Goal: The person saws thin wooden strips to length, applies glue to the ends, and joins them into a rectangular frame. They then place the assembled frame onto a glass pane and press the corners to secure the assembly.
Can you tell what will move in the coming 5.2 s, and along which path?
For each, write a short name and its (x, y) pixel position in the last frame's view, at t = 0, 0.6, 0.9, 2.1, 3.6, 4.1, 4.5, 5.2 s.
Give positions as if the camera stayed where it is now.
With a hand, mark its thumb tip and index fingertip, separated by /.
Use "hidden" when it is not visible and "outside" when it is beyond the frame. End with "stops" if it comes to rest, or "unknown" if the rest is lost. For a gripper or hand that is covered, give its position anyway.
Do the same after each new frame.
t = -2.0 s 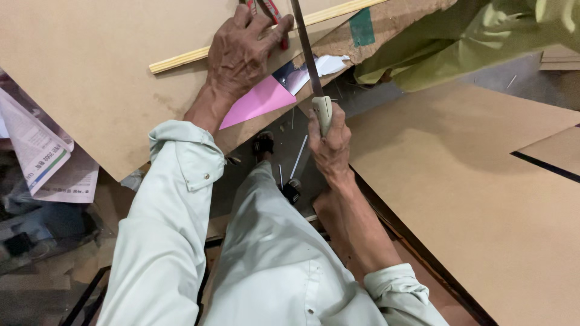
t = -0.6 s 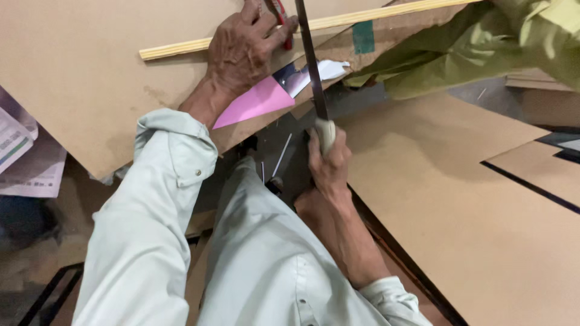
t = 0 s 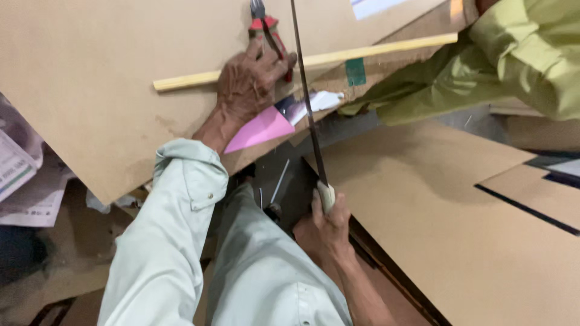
hand saw with pale handle: (308, 109) (318, 135) (308, 130) (314, 136) (313, 131) (314, 139) (323, 148) (320, 130)
thin wooden strip: (302, 62) (349, 89) (333, 83) (334, 36) (367, 37) (338, 59) (328, 62) (280, 68)
left hand: (276, 76)/(292, 61) (276, 83)/(306, 67) (272, 84)/(297, 64) (285, 77)/(295, 48) outside (279, 47)/(268, 3) (274, 78)/(267, 63) (286, 70)/(273, 56)
right hand: (316, 172)/(326, 163) (331, 243)/(342, 235) (325, 240)/(332, 233) (322, 245)/(332, 243) (319, 245)/(330, 235) (318, 244)/(331, 237) (322, 240)/(353, 227) (325, 234)/(346, 224)

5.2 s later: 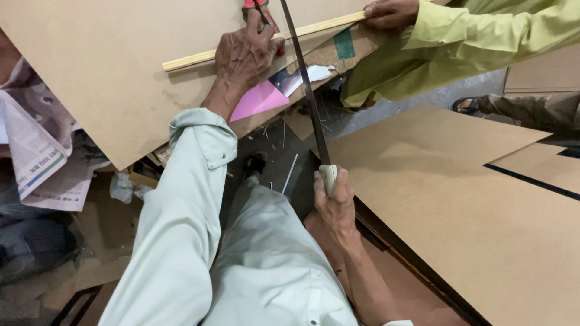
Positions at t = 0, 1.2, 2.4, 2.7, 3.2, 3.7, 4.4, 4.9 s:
hand saw with pale handle: (306, 86) (290, 22) (298, 68) (294, 64) (295, 54) outside outside outside
thin wooden strip: (272, 39) (287, 31) (282, 32) (283, 31) (224, 49) (164, 37) (217, 91) outside
thin wooden strip: hidden hidden hidden hidden outside outside (361, 11) outside
left hand: (279, 43)/(268, 33) (273, 40)/(264, 41) (280, 40)/(263, 46) (281, 37)/(264, 41) (282, 35)/(262, 37) (215, 22)/(200, 27) (170, 18)/(207, 48) outside
right hand: (318, 177)/(334, 165) (305, 113)/(314, 109) (319, 149)/(327, 142) (317, 147)/(324, 138) (317, 144)/(325, 144) (263, 76)/(282, 44) (332, 24)/(332, 24) (293, 33)/(296, 16)

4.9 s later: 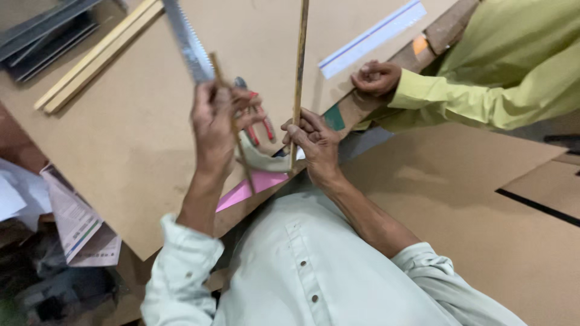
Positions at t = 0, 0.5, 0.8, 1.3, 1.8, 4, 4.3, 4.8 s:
hand saw with pale handle: (195, 59) (195, 59) (195, 59) (195, 59) (217, 118) (296, 181) (292, 168) (288, 144)
thin wooden strip: (233, 124) (275, 6) outside (275, 5) hidden hidden hidden hidden
thin wooden strip: (299, 77) outside outside outside hidden (222, 137) (241, 128) (244, 129)
left hand: (224, 89)/(230, 84) outside outside (275, 16)/(277, 7) (173, 48)/(174, 39) (263, 118)/(259, 112) (259, 116)/(258, 108) (262, 118)/(258, 113)
right hand: (288, 130)/(291, 110) (289, 44)/(287, 26) (278, 43)/(272, 32) (277, 51)/(275, 42) (269, 165)/(264, 129) (311, 206)/(318, 199) (305, 192)/(314, 187) (306, 181)/(314, 176)

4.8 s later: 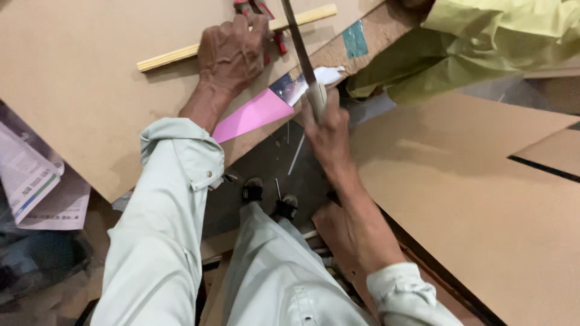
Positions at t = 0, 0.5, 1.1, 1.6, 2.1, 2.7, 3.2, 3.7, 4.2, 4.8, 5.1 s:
hand saw with pale handle: (299, 47) (312, 91) (319, 91) (318, 86) (314, 76) (301, 21) (314, 79) (309, 50) (310, 65) (329, 58) outside
thin wooden strip: hidden hidden (197, 60) (201, 48) (191, 39) stops
thin wooden strip: (237, 39) (246, 46) (244, 37) (241, 33) (247, 42) (246, 39) (243, 36) (243, 31) (241, 32) (218, 34) (213, 34)
left hand: (260, 35)/(255, 27) (268, 36)/(266, 26) (274, 32)/(264, 22) (274, 31)/(276, 12) (274, 36)/(276, 9) (283, 30)/(274, 5) (284, 31)/(275, 3) (282, 31)/outside (282, 24)/outside (282, 17)/outside (263, 53)/outside
right hand: (312, 121)/(322, 115) (321, 149)/(330, 138) (336, 183)/(340, 179) (332, 185)/(342, 183) (322, 155)/(331, 151) (316, 128)/(325, 127) (321, 157)/(330, 149) (322, 140)/(331, 136) (324, 151)/(334, 140) (348, 164)/(357, 157) (338, 84)/(360, 62)

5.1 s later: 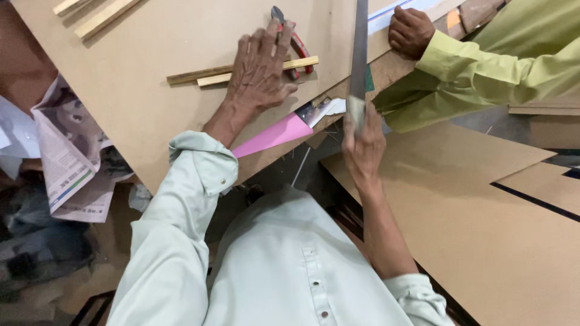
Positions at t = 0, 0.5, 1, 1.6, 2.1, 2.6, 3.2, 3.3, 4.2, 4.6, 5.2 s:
hand saw with pale handle: (360, 54) outside stops
thin wooden strip: (258, 72) (259, 76) (271, 61) (184, 93) (173, 104) (195, 105) (205, 106) (204, 103) (205, 92) (201, 91) (191, 85)
yellow glue bottle with red nozzle: hidden hidden hidden outside (255, 34) (285, 41) (307, 44) (303, 70) (268, 135) (255, 135) (255, 175)
left hand: (293, 87)/(283, 23) (243, 79)/(225, 41) (262, 84)/(260, 61) (166, 87)/(169, 71) (152, 98)/(171, 81) (178, 100)/(195, 82) (188, 99)/(207, 80) (189, 97)/(207, 77) (186, 93)/(204, 73) (181, 92)/(198, 72) (167, 85)/(184, 65)
right hand: (351, 115)/(368, 99) (314, 72)/(307, 56) outside outside (269, 48)/(286, 22) (296, 53)/(312, 25) (317, 62)/(333, 33) (315, 68)/(332, 38) (291, 129)/(301, 98) (275, 145)/(284, 116) (296, 163)/(303, 127)

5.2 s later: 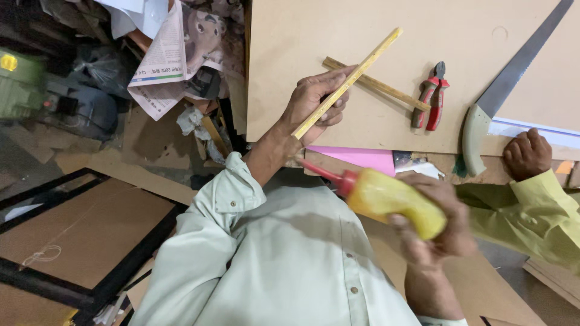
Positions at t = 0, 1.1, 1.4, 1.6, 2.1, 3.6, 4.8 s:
thin wooden strip: (377, 85) (377, 85) (377, 85) (377, 85) (377, 85) (353, 94) (354, 106)
thin wooden strip: (346, 84) outside outside outside outside (444, 36) (444, 36)
yellow glue bottle with red nozzle: (391, 201) (465, 33) (468, 32) (468, 32) (468, 32) (442, 45) (449, 183)
left hand: (340, 75)/(358, 68) (345, 42)/(340, 26) (324, 20)/(319, 4) (382, 23)/(376, 8) (386, 47)/(386, 35) (310, 89)/(314, 76) (311, 119)/(310, 110)
right hand: (412, 209)/(441, 188) (446, 46)/(474, 28) (511, 61)/(561, 43) (467, 80)/(520, 32) (436, 87)/(499, 33) (451, 48)/(469, 33) (456, 184)/(479, 180)

